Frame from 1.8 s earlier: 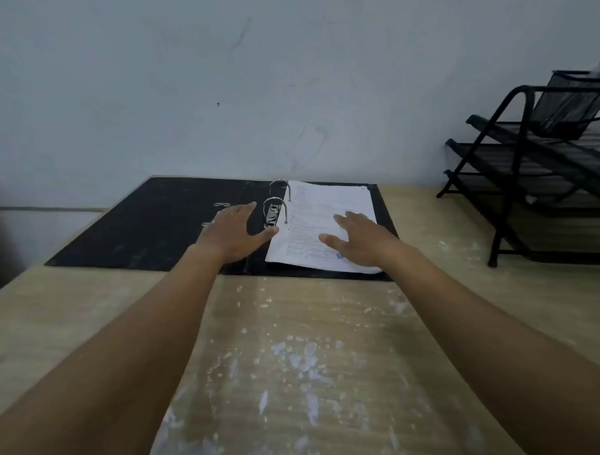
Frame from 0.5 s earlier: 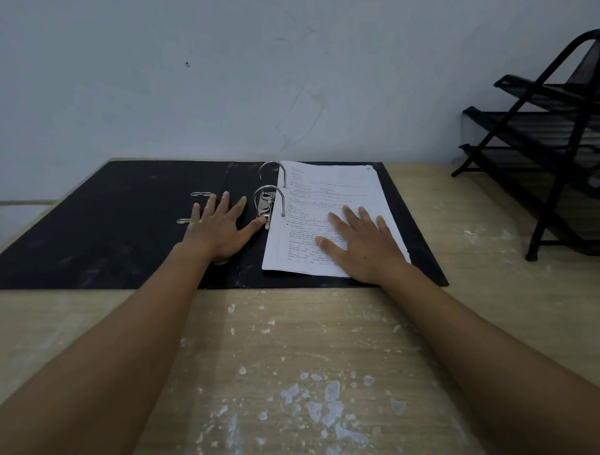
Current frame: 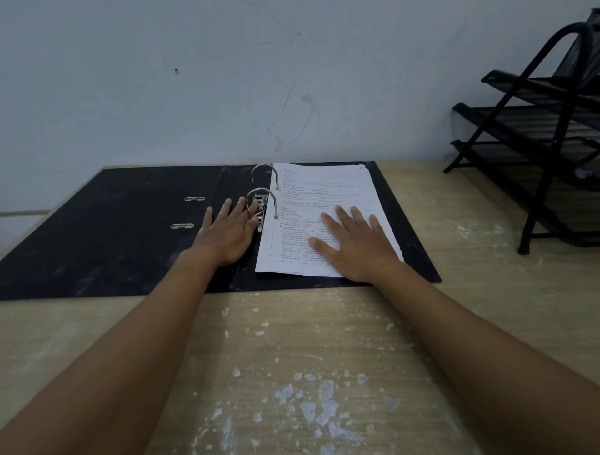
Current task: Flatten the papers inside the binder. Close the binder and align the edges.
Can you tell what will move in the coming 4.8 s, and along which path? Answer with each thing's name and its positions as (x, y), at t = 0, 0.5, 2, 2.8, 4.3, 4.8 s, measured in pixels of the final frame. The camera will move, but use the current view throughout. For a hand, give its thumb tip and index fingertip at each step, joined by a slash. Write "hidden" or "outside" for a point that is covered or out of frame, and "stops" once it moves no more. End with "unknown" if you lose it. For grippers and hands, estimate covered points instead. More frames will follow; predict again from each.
black lever arch binder: (236, 225) (259, 229) (273, 230) (309, 238) (299, 242) (299, 242)
left hand: (252, 218)/(254, 199) (275, 221)/(275, 201) (286, 222)/(286, 205) (322, 229)/(319, 212) (263, 271)/(236, 237) (130, 344)/(90, 294)
right hand: (312, 241)/(323, 211) (338, 245)/(347, 215) (350, 266)/(348, 224) (394, 277)/(388, 233) (338, 273)/(348, 228) (241, 332)/(260, 258)

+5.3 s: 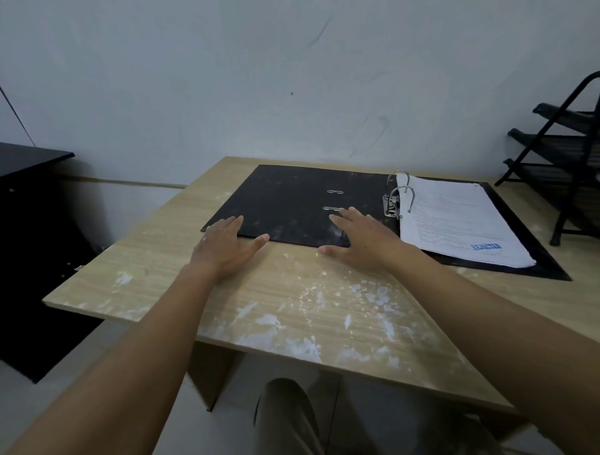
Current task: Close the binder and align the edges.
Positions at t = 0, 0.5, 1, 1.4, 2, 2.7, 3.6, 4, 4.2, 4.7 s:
black lever arch binder: (369, 212) (369, 212) (368, 210) (368, 205) (370, 201) (385, 200) (423, 186) (434, 180) (436, 181) (446, 183)
left hand: (266, 236)/(239, 215) (250, 232)/(220, 218) (248, 219)/(221, 211) (223, 196)/(192, 191) (230, 164)/(229, 156) (293, 156)/(291, 144) (409, 156)/(416, 120) (408, 192)/(422, 154) (400, 199)/(417, 163) (407, 195)/(429, 160)
right hand: (319, 248)/(330, 213) (310, 247)/(318, 214) (308, 245)/(314, 228) (309, 240)/(313, 222) (308, 231)/(316, 203) (341, 196)/(353, 173) (438, 114)/(436, 130) (480, 132)/(463, 144) (488, 135)/(480, 157) (530, 151)/(499, 134)

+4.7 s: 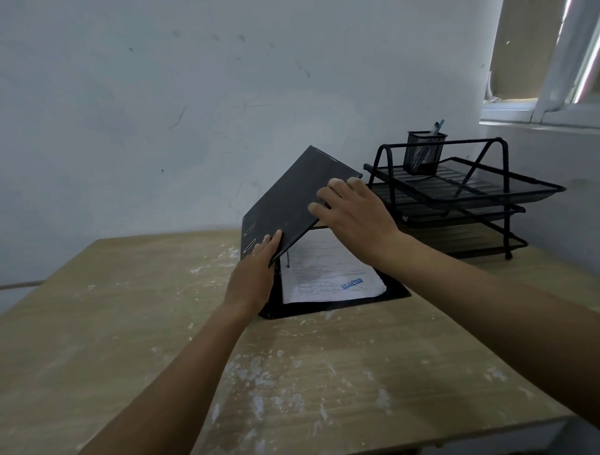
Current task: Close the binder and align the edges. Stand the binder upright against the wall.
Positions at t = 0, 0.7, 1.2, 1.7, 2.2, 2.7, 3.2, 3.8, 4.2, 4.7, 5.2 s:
black lever arch binder: (307, 236) (319, 246) (303, 255) (310, 249) (311, 262) (308, 263) (310, 262) (312, 263) (309, 263) stops
left hand: (265, 259)/(276, 225) (248, 280)/(270, 249) (231, 286)/(262, 255) (243, 283)/(272, 254) (250, 285)/(284, 263) (262, 288)/(284, 263) (303, 267)/(283, 252) (304, 274)/(288, 250) (293, 263)/(279, 237) (280, 242)/(268, 232) (283, 242)/(283, 231)
right hand: (337, 213)/(315, 202) (369, 241)/(343, 224) (366, 273)/(335, 246) (375, 272)/(350, 252) (376, 293)/(348, 270) (361, 305)/(346, 275) (334, 275)/(337, 261) (336, 275)/(341, 262) (339, 272)/(349, 262) (310, 278)/(321, 261) (324, 302)/(313, 262)

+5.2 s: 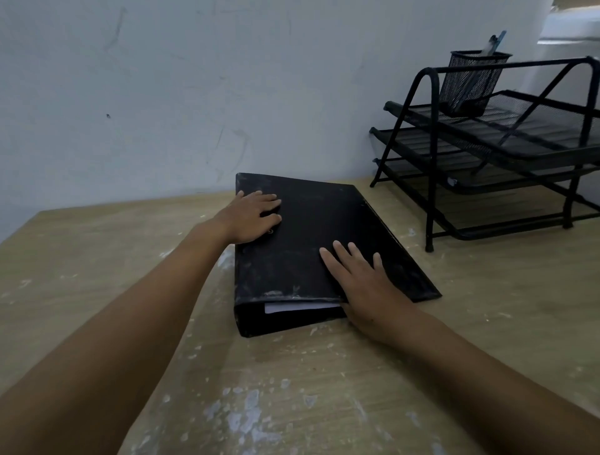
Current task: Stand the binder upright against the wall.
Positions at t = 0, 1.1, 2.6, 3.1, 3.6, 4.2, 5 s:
black lever arch binder: (314, 246) (267, 252) (254, 247) (247, 245) (249, 255) (254, 262) (262, 263)
left hand: (280, 214)/(280, 198) (241, 246)/(222, 225) (206, 281)/(202, 221) (209, 281)/(202, 219) (233, 304)/(203, 246) (241, 317)/(219, 253) (255, 311)/(240, 241)
right hand: (338, 296)/(323, 243) (341, 262)/(308, 236) (247, 310)/(261, 243) (262, 310)/(261, 239) (311, 309)/(288, 243) (327, 302)/(328, 236) (360, 266)/(377, 240)

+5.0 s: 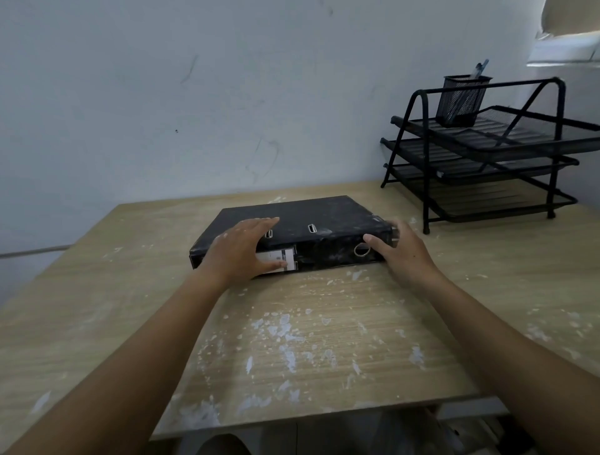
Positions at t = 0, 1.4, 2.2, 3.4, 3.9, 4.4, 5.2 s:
black lever arch binder: (292, 231) (278, 194) (223, 174) (186, 182) (177, 181) (150, 146) (94, 162)
left hand: (287, 263)/(277, 215) (283, 232)/(250, 194) (256, 211)/(202, 194) (237, 237)/(173, 211) (229, 248)/(181, 229) (205, 220)/(152, 197) (128, 207)/(108, 196)
right hand: (365, 234)/(379, 218) (323, 128)/(339, 128) (210, 109)/(254, 15) (144, 184)/(206, 129) (126, 171)/(184, 114) (90, 128)/(151, 73) (47, 146)/(98, 108)

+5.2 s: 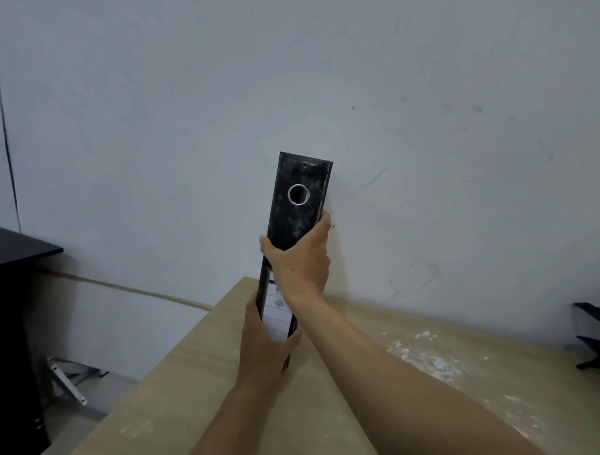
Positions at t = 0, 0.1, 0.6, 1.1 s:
black lever arch binder: (289, 258) (281, 254) (280, 259) (273, 259)
left hand: (305, 319)/(274, 289) (295, 315)/(266, 287) (295, 327)/(264, 290) (290, 324)/(258, 291)
right hand: (261, 236)/(319, 209) (254, 232)/(312, 207) (252, 238)/(313, 210) (241, 240)/(306, 214)

